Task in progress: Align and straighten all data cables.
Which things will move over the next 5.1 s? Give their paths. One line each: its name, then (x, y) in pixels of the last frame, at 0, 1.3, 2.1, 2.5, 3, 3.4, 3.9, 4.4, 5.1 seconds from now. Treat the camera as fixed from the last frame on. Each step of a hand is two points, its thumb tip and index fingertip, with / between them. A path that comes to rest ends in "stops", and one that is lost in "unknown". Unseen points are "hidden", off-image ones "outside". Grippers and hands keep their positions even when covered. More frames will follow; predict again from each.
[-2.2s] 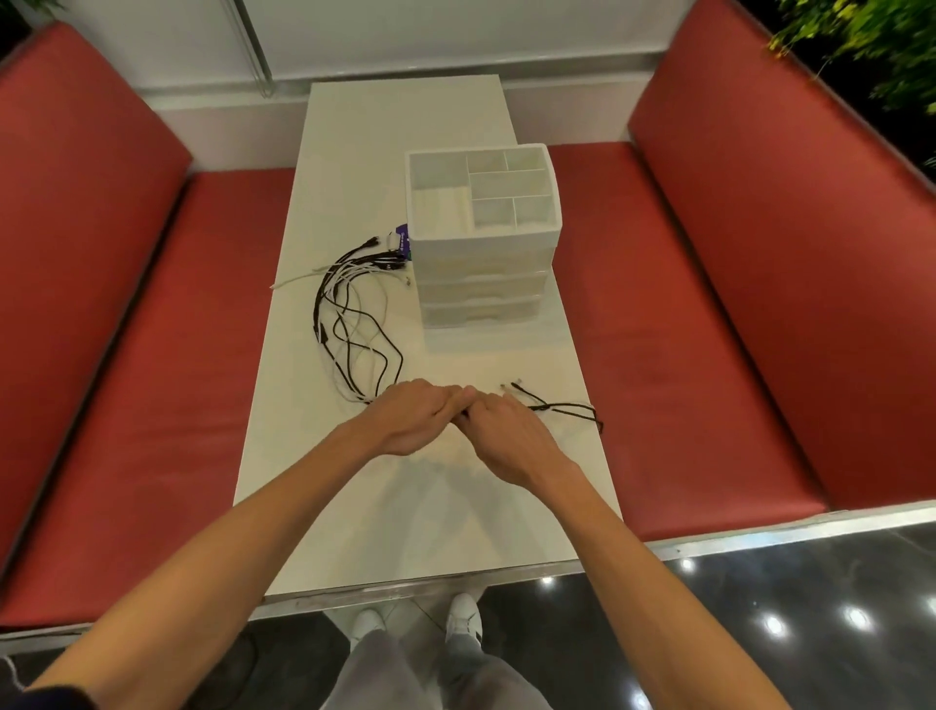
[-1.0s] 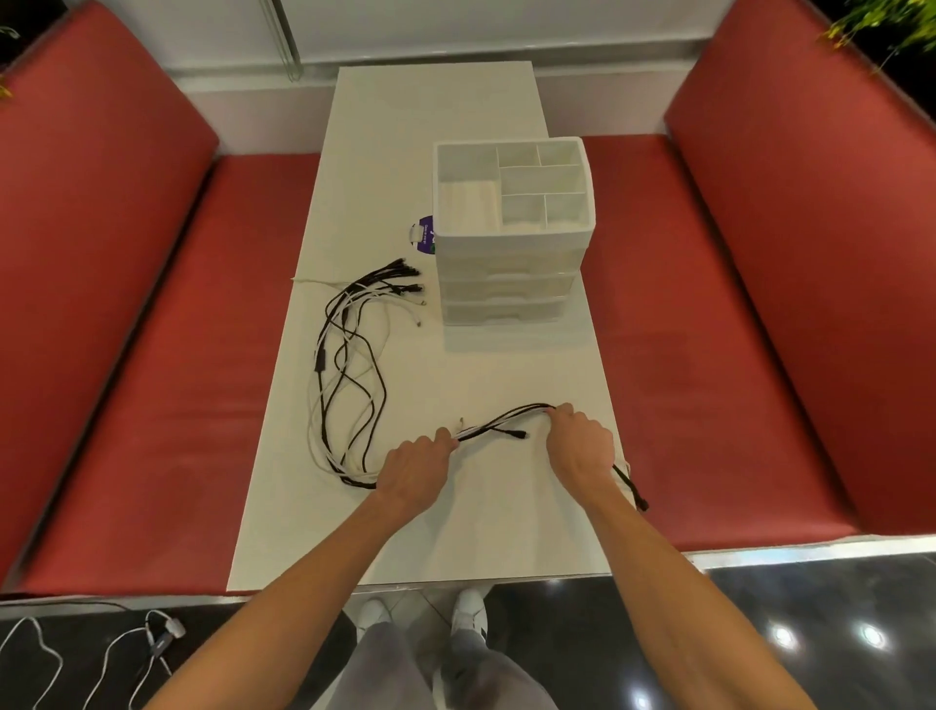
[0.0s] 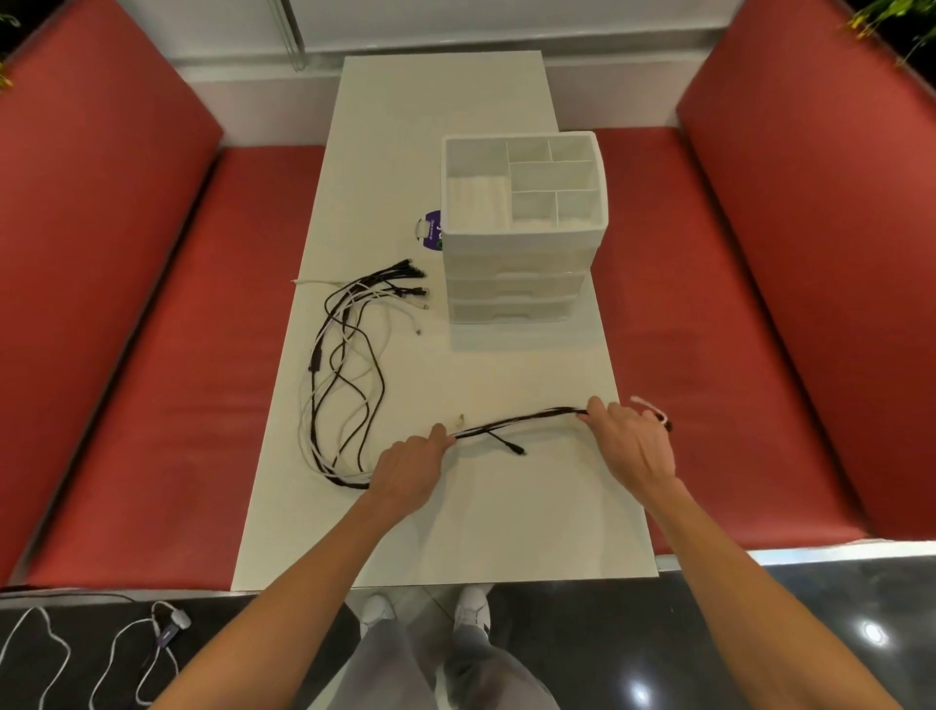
bundle of black and white data cables: (342, 474) (385, 454) (377, 444) (386, 451) (383, 423) (386, 439) (402, 432) (418, 440) (403, 485)
left hand: (444, 438)/(431, 444) (476, 442)/(479, 431) (489, 434)/(475, 435) (483, 451)/(485, 444) (487, 441)/(465, 451) (477, 443)/(470, 437) (513, 449)/(493, 459) (499, 469)/(484, 469) (501, 471)/(481, 479)
right hand: (588, 414)/(608, 422) (522, 436)/(535, 442) (559, 422)/(561, 427) (512, 435)/(502, 419) (522, 427)/(540, 451) (531, 429)/(531, 435) (525, 419)/(548, 452) (590, 411)/(596, 438) (540, 414)/(539, 430)

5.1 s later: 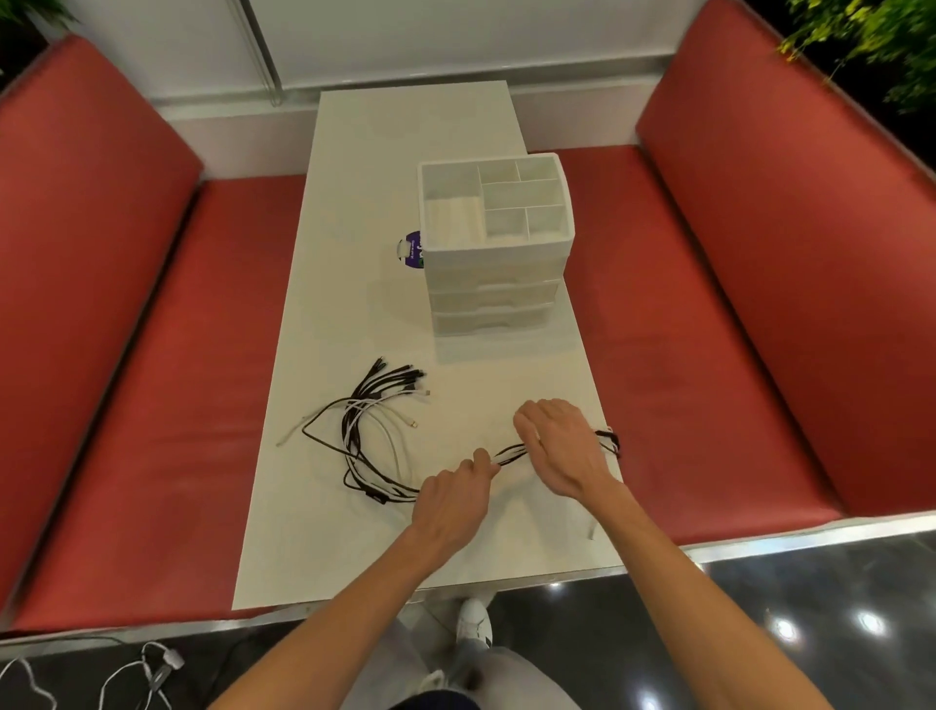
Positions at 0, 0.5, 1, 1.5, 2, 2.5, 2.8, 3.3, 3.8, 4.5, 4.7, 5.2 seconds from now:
bundle of black and white data cables: (398, 490) (379, 469) (387, 482) (422, 478) (394, 487) (464, 458) (469, 445) (465, 435) (445, 441) (465, 426) (474, 423) (470, 419)
left hand: (491, 471)/(473, 480) (481, 463)/(462, 472) (476, 455)/(453, 459) (522, 453)/(497, 455) (481, 468)/(462, 473) (463, 459)/(445, 466) (454, 453)/(443, 453) (448, 442)/(426, 447) (446, 440)/(430, 444) (441, 442)/(425, 465) (444, 434)/(429, 462) (445, 434)/(420, 442)
right hand: (524, 413)/(525, 429) (510, 440)/(523, 458) (529, 453)/(543, 441) (636, 424)/(642, 431) (539, 442)/(525, 422) (482, 441)/(494, 467) (489, 447)/(499, 457) (496, 430)/(513, 444) (452, 426)/(459, 441) (502, 384)/(535, 412) stops

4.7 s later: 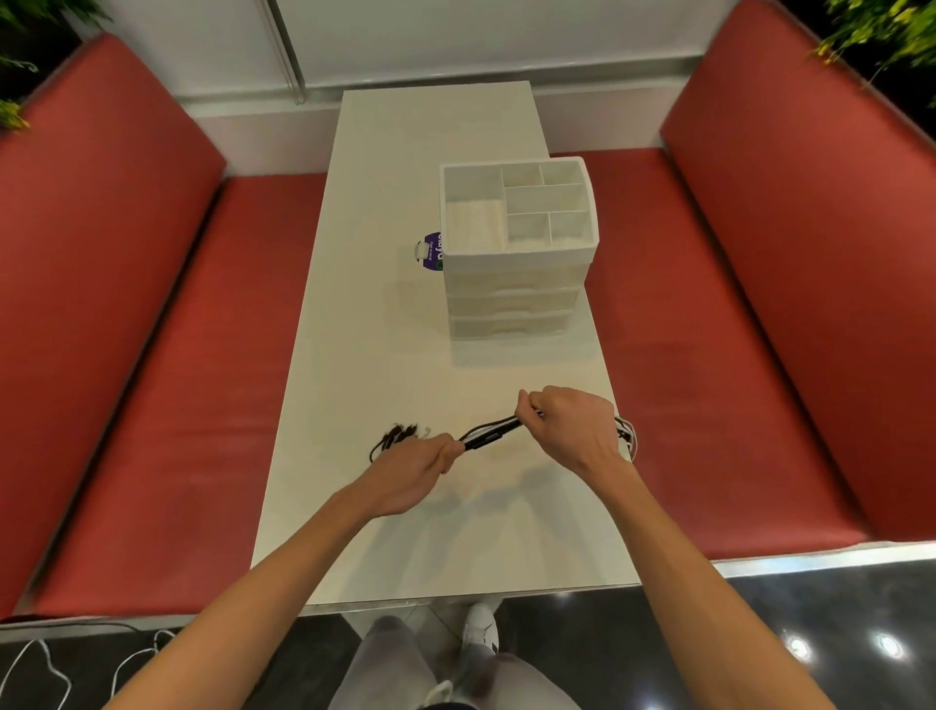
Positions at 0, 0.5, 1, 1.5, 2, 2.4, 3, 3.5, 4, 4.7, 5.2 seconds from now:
bundle of black and white data cables: (490, 432) (485, 426) (475, 427) (495, 427) (513, 451) (536, 442) (466, 452) (461, 469) (461, 470) (482, 455) (509, 456)
left hand: (460, 442)/(443, 469) (460, 441)/(434, 448) (446, 435)/(429, 433) (452, 441)/(431, 448) (471, 465)/(450, 458) (452, 460)/(450, 455) (449, 459)/(428, 476) (406, 502)/(412, 489) (429, 474)/(408, 473) (414, 451)/(400, 456) (371, 455)/(388, 444)
right hand: (527, 392)/(558, 422) (526, 389)/(551, 420) (514, 407)/(539, 435) (548, 412)/(554, 430) (588, 435)/(611, 438) (460, 446)/(455, 439) (474, 433)/(493, 451) (480, 464)/(497, 472) (486, 458)/(497, 463) (431, 462)/(434, 422) (420, 441)/(428, 447)

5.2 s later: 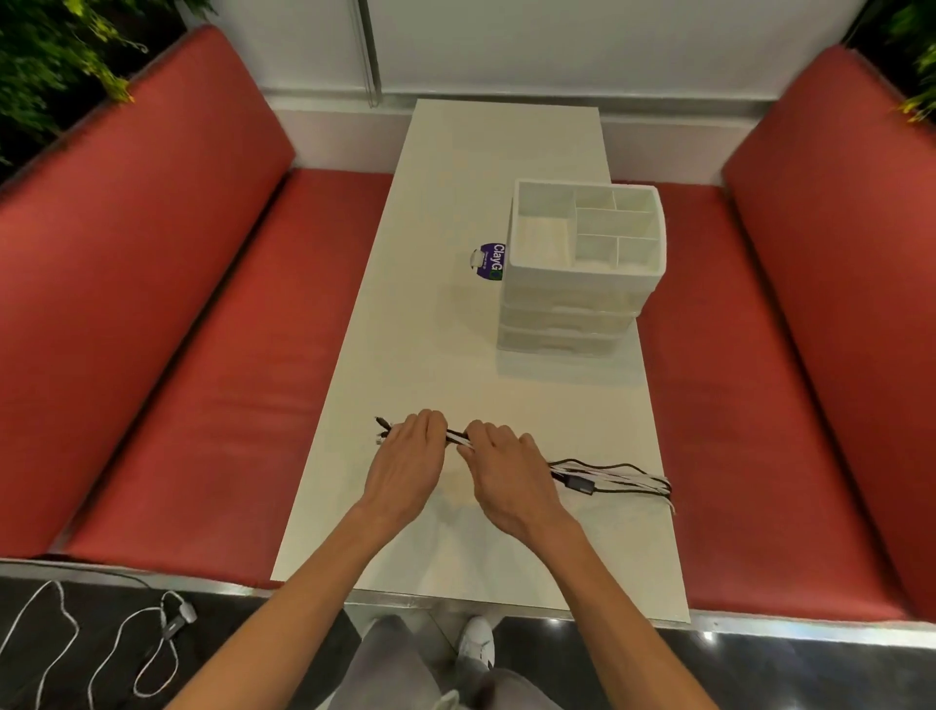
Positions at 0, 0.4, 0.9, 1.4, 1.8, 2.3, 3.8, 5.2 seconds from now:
bundle of black and white data cables: (553, 470) (562, 467) (579, 478) (463, 466) (452, 470) (451, 469) (424, 457) (438, 448)
left hand: (415, 450)/(433, 441) (456, 483)/(438, 480) (481, 462)/(458, 480) (394, 460)/(369, 456) (354, 459)/(333, 453) (334, 452)/(312, 452) (287, 425)/(288, 440) (327, 455)/(289, 449)
right hand: (468, 442)/(474, 450) (481, 463)/(475, 461) (476, 460)/(491, 449) (452, 476)/(481, 471) (476, 474)/(505, 480) (370, 434)/(377, 441) (502, 450)/(515, 488) (330, 445)/(339, 444)

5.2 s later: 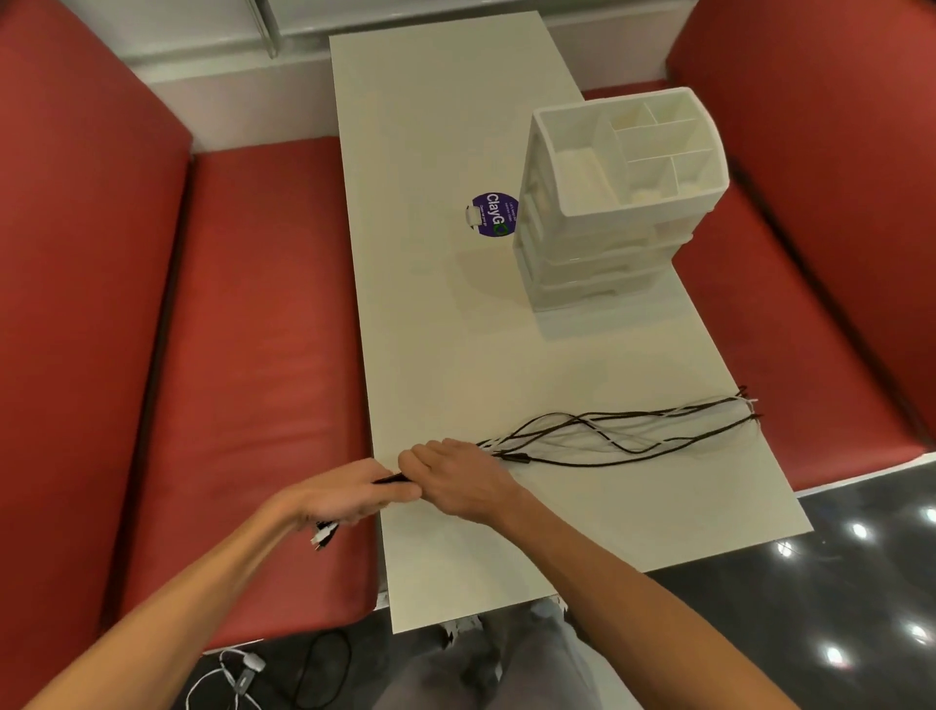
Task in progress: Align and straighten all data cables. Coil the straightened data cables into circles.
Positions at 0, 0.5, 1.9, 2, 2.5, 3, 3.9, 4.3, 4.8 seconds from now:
bundle of black and white data cables: (538, 442) (553, 445) (513, 440) (514, 440) (518, 442) (518, 430) (530, 446) (602, 395) (511, 304)
left hand: (425, 489)/(378, 496) (366, 463)/(343, 494) (338, 457)/(328, 480) (341, 455)/(327, 488) (346, 466)/(339, 477) (366, 457)/(355, 497) (357, 425)/(342, 486) (397, 359)/(416, 469) (561, 147)/(538, 348)
right hand: (412, 474)/(418, 469) (469, 446)/(484, 460) (630, 400)/(647, 427) (631, 402)/(645, 426) (672, 380)/(695, 414) (545, 402)/(541, 398) (390, 465)/(393, 447) (416, 413)/(427, 401) (547, 264)/(549, 251)

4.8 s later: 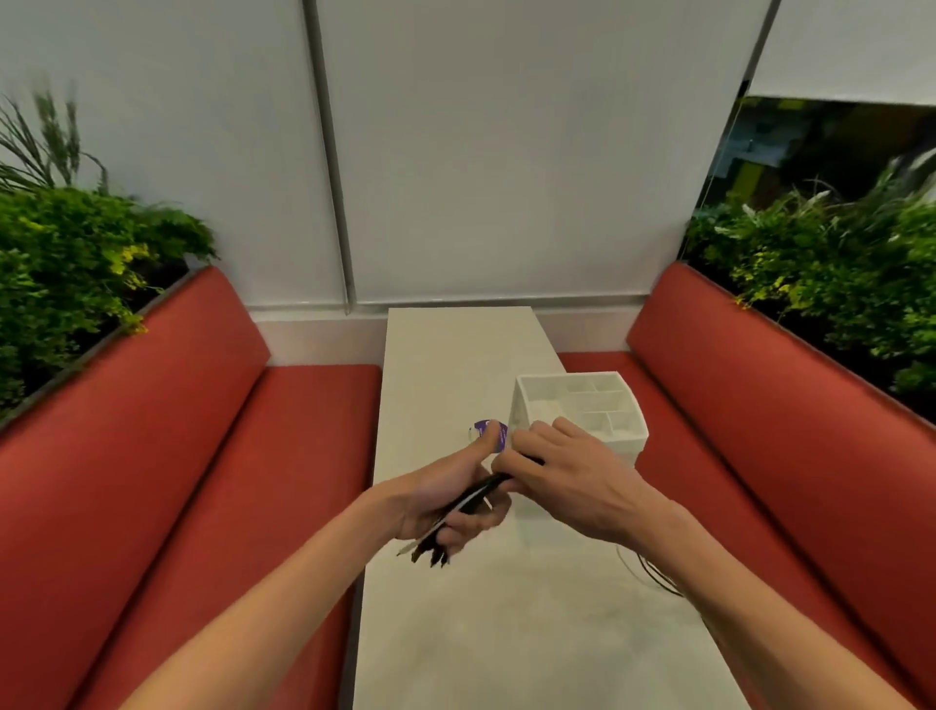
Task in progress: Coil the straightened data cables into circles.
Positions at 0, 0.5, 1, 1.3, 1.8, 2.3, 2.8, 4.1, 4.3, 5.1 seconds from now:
bundle of black and white data cables: (483, 490) (511, 403) (488, 400) (470, 410) (481, 419) (472, 439) (457, 441) (506, 468) (496, 469) (510, 476)
left hand: (506, 419)/(496, 518) (489, 393)/(477, 429) (448, 363)/(417, 404) (461, 402)/(470, 421) (465, 407)/(478, 443) (505, 428)/(522, 461) (412, 425)/(416, 366) (504, 484)/(506, 459) (495, 477)/(491, 457) (489, 411)/(491, 462)
right hand: (503, 471)/(506, 464) (506, 400)/(519, 417) (501, 413)/(503, 450) (481, 422)/(494, 478) (494, 427)/(487, 463) (500, 457)/(482, 460) (511, 462)/(520, 492) (519, 397)/(497, 448) (508, 402)/(504, 449) (498, 407)/(504, 436)

